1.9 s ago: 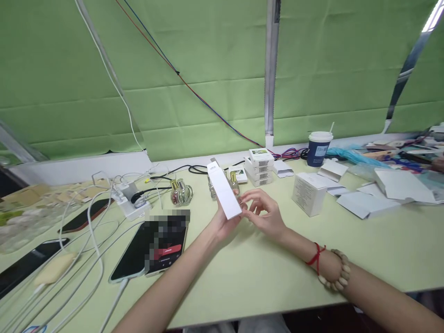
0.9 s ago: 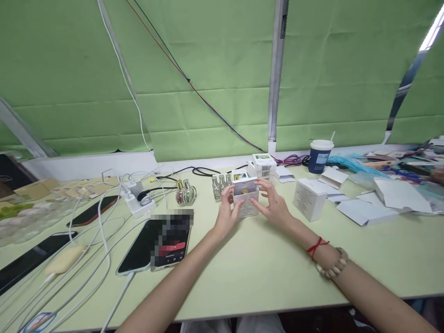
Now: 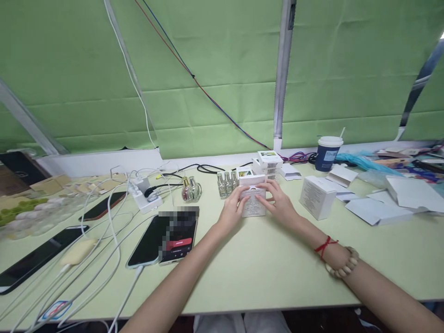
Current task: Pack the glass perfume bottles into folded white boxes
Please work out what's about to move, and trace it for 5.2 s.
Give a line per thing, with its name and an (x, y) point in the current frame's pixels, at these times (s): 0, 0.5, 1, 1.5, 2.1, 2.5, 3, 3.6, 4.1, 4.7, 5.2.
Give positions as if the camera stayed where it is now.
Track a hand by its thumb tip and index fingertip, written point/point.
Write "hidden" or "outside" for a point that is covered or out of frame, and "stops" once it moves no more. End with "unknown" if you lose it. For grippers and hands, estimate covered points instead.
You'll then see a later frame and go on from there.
white perfume box: (253, 197) (253, 198) (252, 198) (252, 197) (254, 197) (255, 200) (254, 200) (258, 199) (260, 195) (269, 201) (280, 200)
left hand: (248, 197)/(250, 189) (246, 198)/(250, 190) (246, 197)/(242, 182) (246, 196)/(243, 182) (247, 200)/(253, 191) (247, 198)/(252, 190) (246, 198)/(250, 188) (251, 202)/(244, 183) (258, 214)/(249, 187) (266, 218)/(271, 221) (272, 228)/(277, 226)
right hand: (259, 197)/(256, 188) (257, 198)/(266, 183) (257, 196)/(264, 182) (258, 195)/(261, 178) (256, 199)/(267, 179) (264, 189)/(258, 187) (264, 190)/(256, 189) (259, 199)/(260, 184) (257, 204)/(256, 182) (267, 197)/(259, 198) (271, 189)/(262, 197)

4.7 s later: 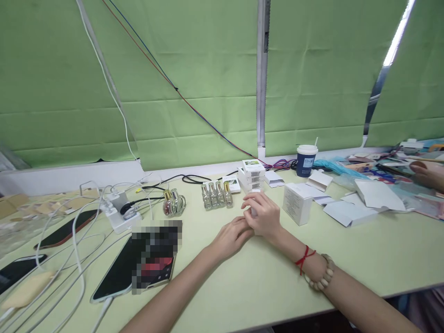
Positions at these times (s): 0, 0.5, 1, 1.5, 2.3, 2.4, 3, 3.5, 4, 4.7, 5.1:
white perfume box: (252, 213) (263, 211) (272, 205) (268, 205) (271, 206) (272, 207) (281, 206) (285, 202) stops
white perfume box: (297, 203) (297, 203) (297, 203) (297, 203) (297, 203) (297, 203) (297, 203) (297, 203) (309, 200) (295, 202) (294, 202)
left hand: (252, 230)/(257, 232) (257, 240)/(263, 237) (253, 237)/(260, 235) (253, 237)/(260, 235) (253, 237)/(260, 235) (253, 237)/(260, 235) (254, 238)/(261, 236) (254, 238)/(261, 235) (252, 236)/(261, 234) (256, 235)/(263, 224) (285, 228)/(281, 221)
right hand: (251, 207)/(243, 210) (255, 200)/(247, 208) (265, 194)/(253, 190) (264, 197)/(253, 193) (267, 194)/(259, 191) (270, 194)/(260, 189) (281, 194)/(266, 188) (254, 198)/(247, 203) (328, 167)/(324, 165) (284, 179)/(285, 170) (279, 183)/(278, 179)

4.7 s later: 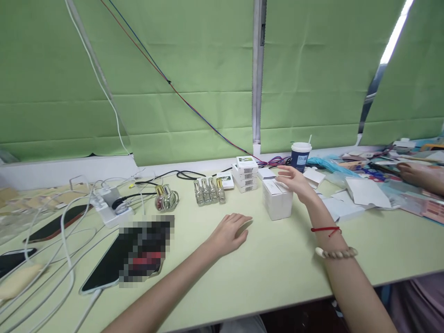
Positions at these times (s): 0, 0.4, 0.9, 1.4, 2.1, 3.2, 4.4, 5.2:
white carton with open flaps: (314, 177) (314, 177) (314, 177) (314, 177) (314, 177) (314, 177) (307, 180) (296, 171)
left hand: (246, 231)/(253, 221) (275, 225)/(272, 218) (270, 220)/(270, 217) (269, 219)/(270, 213) (269, 220)/(269, 213) (269, 220)/(270, 213) (269, 220)/(270, 212) (244, 235)/(254, 236)
right hand: (275, 177)/(277, 168) (271, 181)/(271, 177) (268, 180)/(271, 178) (292, 167)/(288, 168) (301, 187)/(309, 187) (297, 188)/(300, 185) (297, 188)/(312, 186) (298, 177)/(303, 168)

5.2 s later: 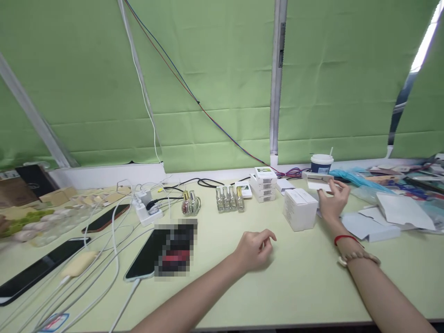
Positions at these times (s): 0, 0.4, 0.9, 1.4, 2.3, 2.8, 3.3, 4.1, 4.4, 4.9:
white carton with open flaps: (318, 181) (324, 177) (269, 180) (242, 213) (249, 221) (249, 222) (248, 221) (254, 215) (253, 214) (251, 209)
left hand: (265, 243)/(274, 244) (250, 230)/(254, 232) (242, 214)/(256, 220) (235, 208)/(247, 211) (240, 213)/(243, 211) (242, 215)/(244, 212) (242, 214)/(244, 211) (246, 212)/(251, 212) (250, 216)/(248, 210) (250, 215)/(250, 209)
right hand: (320, 188)/(325, 179) (333, 181)/(337, 182) (279, 193)/(285, 193) (249, 227)/(251, 228) (258, 208)/(259, 204) (259, 207)/(258, 203) (259, 207)/(258, 203) (260, 205)/(255, 205) (260, 204)/(256, 203) (260, 205)/(260, 195)

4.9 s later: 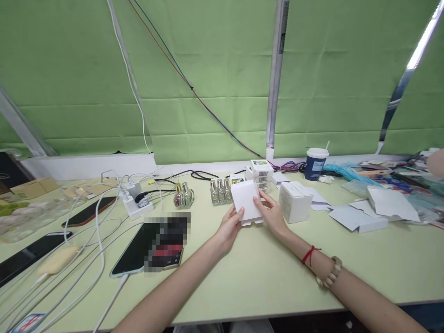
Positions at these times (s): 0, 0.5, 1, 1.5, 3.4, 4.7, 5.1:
white carton with open flaps: (247, 202) (241, 206) (242, 208) (240, 211) (251, 211) stops
left hand: (245, 208)/(245, 202) (223, 195)/(244, 198) (232, 200)/(239, 198) (232, 198)/(242, 202) unknown
right hand: (255, 198)/(256, 188) (251, 204)/(248, 193) (250, 208)/(245, 197) (248, 212)/(241, 205) (250, 204)/(245, 202) (253, 198)/(246, 198) (256, 198)/(254, 188)

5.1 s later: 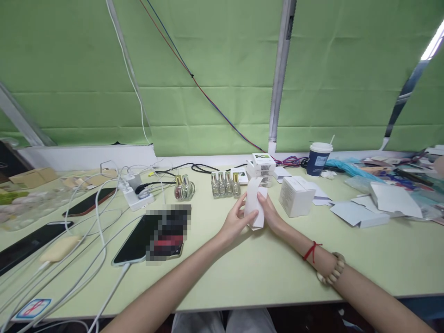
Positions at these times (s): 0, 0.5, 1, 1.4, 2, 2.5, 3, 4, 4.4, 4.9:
white carton with open flaps: (255, 204) (257, 203) (256, 203) (254, 200) (259, 196) (263, 203) (269, 208) (268, 203) stops
left hand: (257, 210)/(247, 191) (257, 210)/(248, 191) (257, 211)/(246, 192) (253, 211)/(247, 195) (242, 213)/(244, 213) (244, 233)/(249, 234) (241, 240)/(243, 241) (234, 225)/(236, 244) (234, 226)/(239, 245) (235, 227)/(240, 245)
right hand: (258, 192)/(255, 182) (256, 194)/(256, 183) (250, 200)/(254, 184) (246, 204)/(258, 181) (250, 209)/(267, 182) (255, 220)/(271, 191) (257, 229)/(276, 199) (260, 221)/(271, 202) (261, 218)/(274, 202) (261, 221)/(273, 201)

